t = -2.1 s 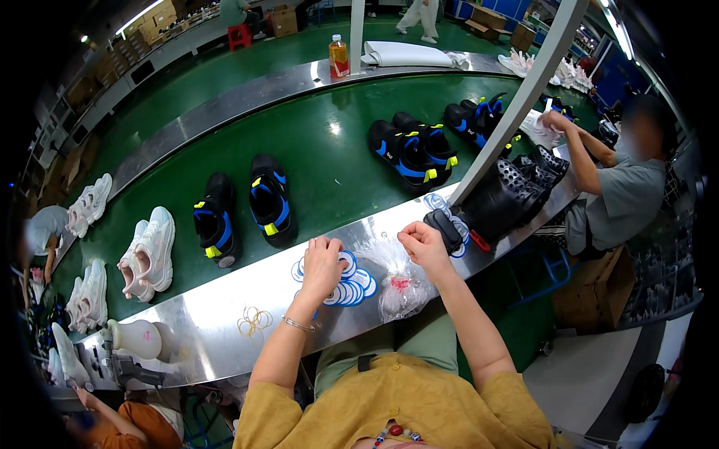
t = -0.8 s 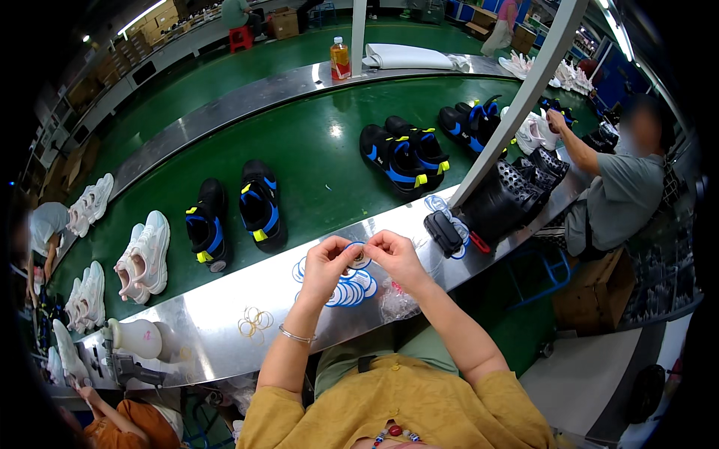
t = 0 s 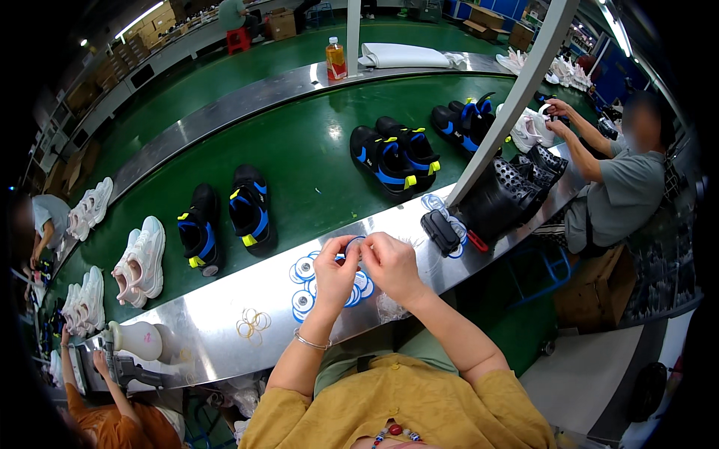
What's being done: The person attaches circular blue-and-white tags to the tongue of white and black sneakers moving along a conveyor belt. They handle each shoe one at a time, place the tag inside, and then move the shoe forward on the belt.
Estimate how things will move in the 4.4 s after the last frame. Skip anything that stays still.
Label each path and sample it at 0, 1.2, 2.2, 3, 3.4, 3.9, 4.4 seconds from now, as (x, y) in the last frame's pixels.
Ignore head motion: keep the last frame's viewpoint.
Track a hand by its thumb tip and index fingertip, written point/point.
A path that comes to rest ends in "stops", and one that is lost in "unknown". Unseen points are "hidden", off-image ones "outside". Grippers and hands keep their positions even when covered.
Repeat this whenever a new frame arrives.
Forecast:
black and blue sneaker: (381, 163) (381, 163) (353, 165) (342, 167) (334, 168) stops
round blue-and-white tag: (356, 249) (390, 227) (394, 212) (365, 209) (357, 208) (351, 214) (345, 216)
left hand: (357, 244)/(355, 241) (374, 215)/(375, 214) (366, 194)/(357, 197) (350, 199)/(352, 199) (335, 191)/(339, 191) (344, 195)/(345, 198) (333, 196)/(338, 191)
right hand: (366, 245)/(371, 246) (395, 224)/(396, 224) (392, 202)/(394, 203) (365, 199)/(367, 200) (363, 193)/(362, 190) (358, 191)/(358, 189) (350, 190)/(350, 190)

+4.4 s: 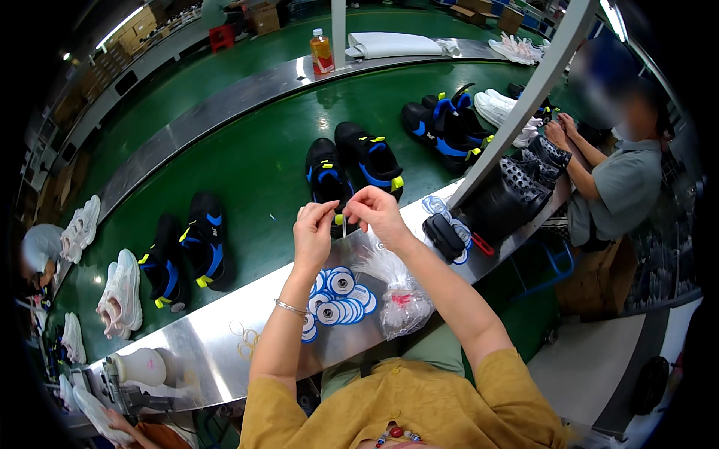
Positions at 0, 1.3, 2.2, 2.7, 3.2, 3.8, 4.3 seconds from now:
round blue-and-white tag: (344, 224) (340, 226) (307, 264) stops
left hand: (331, 211)/(335, 204) (343, 214)/(342, 192) (400, 300)/(403, 281) (386, 301)/(388, 286) (335, 305)/(326, 293) (329, 298)/(326, 295) (337, 294)/(339, 289)
right hand: (350, 203)/(350, 203) (348, 214)/(351, 212) (396, 243)/(400, 244) (430, 210)/(425, 212) (398, 249)/(398, 252) (356, 291)/(358, 286) (348, 301)/(351, 297)

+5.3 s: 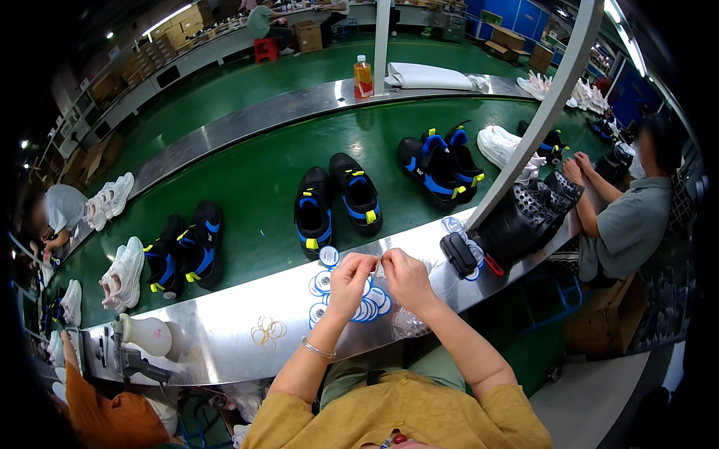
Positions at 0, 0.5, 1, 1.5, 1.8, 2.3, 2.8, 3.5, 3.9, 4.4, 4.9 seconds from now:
black and blue sneaker: (356, 193) (356, 193) (356, 193) (325, 182) (310, 182) (300, 193) stops
black and blue sneaker: (429, 171) (429, 171) (429, 171) (399, 168) (387, 171) (353, 184) (357, 191) (342, 186) stops
round blue-and-white tag: (377, 269) (384, 264) (378, 262) (376, 246) (375, 236) (374, 221) (373, 221) (372, 222) (370, 226) (366, 228) hidden
left hand: (375, 263)/(375, 261) (383, 249)/(382, 251) (379, 251)/(376, 250) (348, 219)/(339, 202) (322, 218)/(321, 204) (343, 221)/(342, 215) (363, 219)/(364, 217) (350, 204)/(353, 204) (364, 208)/(366, 210) (348, 211)/(352, 211) (334, 224)/(339, 210)
right hand: (385, 261)/(387, 260) (391, 252)/(389, 250) (391, 254)/(386, 256) (429, 201)/(427, 200) (400, 200)/(400, 203) (370, 206)/(372, 205) (400, 224)/(396, 220) (381, 203)/(376, 200) (372, 199)/(371, 196) (358, 205)/(359, 206) (338, 220)/(341, 220)

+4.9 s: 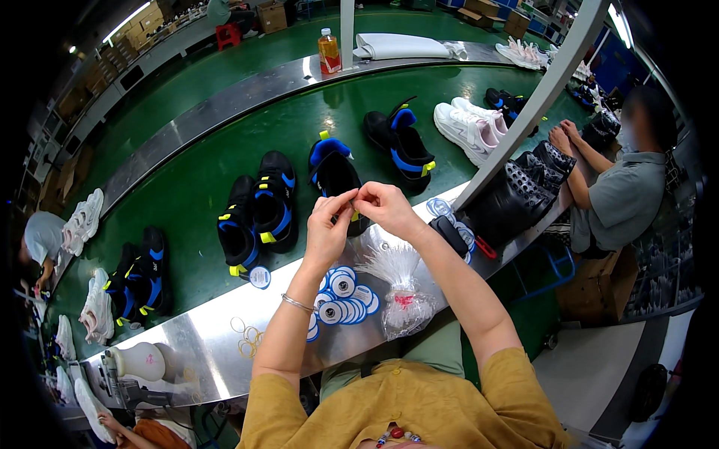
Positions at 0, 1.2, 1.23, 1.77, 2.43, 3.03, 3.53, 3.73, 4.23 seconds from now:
black and blue sneaker: (336, 177) (346, 169) (345, 168) (334, 175) (325, 176) (318, 184) (322, 177) (323, 179) (321, 188)
left hand: (353, 210)/(356, 193) (331, 142)/(327, 122) (331, 141)/(329, 124) (309, 149)/(318, 136) (313, 144)/(315, 143) (318, 168)/(310, 153) (308, 181)/(296, 157) (310, 179)/(298, 151) (305, 192)/(288, 173)
right hand: (356, 204)/(358, 204) (345, 142)/(345, 133) (345, 142)/(345, 134) (347, 142)/(349, 142) (330, 152)/(333, 147) (325, 152)/(325, 149) (317, 168)/(305, 159) (332, 171)/(321, 161) (324, 193)/(320, 186)

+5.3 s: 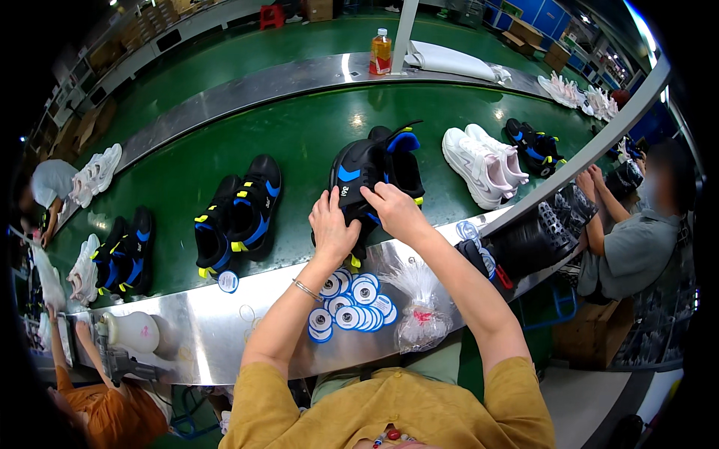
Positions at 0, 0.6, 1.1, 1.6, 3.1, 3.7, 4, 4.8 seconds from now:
black and blue sneaker: (354, 191) (354, 187) (326, 191) (311, 196) stops
black and blue sneaker: (401, 165) (401, 165) (389, 173) (374, 182) (379, 182) (376, 181) (370, 177) (365, 179)
left hand: (353, 221)/(335, 187) (348, 218)/(346, 186) (313, 196)/(303, 178) (363, 178)/(352, 154) (361, 189)/(357, 176) (357, 186)/(360, 177) (342, 199)/(348, 187) (339, 199)/(341, 184)
right hand: (381, 209)/(368, 189) (375, 206)/(366, 188) (382, 205)/(392, 201) (392, 177)/(389, 163) (373, 187)/(371, 181) (408, 157)/(408, 159) (394, 164)/(390, 162) (382, 202)/(383, 201)

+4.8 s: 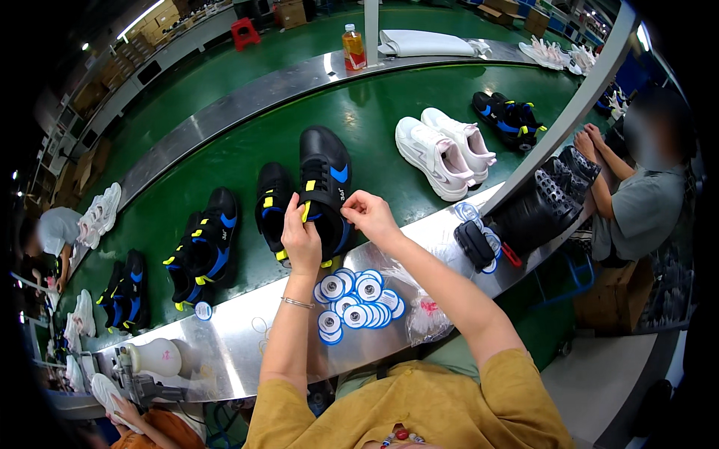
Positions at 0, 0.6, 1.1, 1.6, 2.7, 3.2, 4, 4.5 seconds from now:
black and blue sneaker: (326, 193) (332, 203) (327, 208) stops
round blue-and-white tag: hidden hidden (383, 294) (383, 294) (401, 283) (416, 265) (441, 268) (453, 248)
left hand: (303, 217)/(302, 203) (323, 201)/(314, 189) (441, 297)/(431, 271) (448, 298)/(444, 274) (404, 283)/(398, 278) (416, 265)/(414, 257) (433, 259)/(436, 258) (454, 234)/(450, 235)
right hand: (346, 212)/(348, 210) (412, 252)/(420, 249) (420, 256)/(419, 256) (481, 204)/(470, 206) (439, 267)/(438, 264) (431, 262)/(433, 257) (453, 258)/(455, 258) (465, 242)/(462, 238)

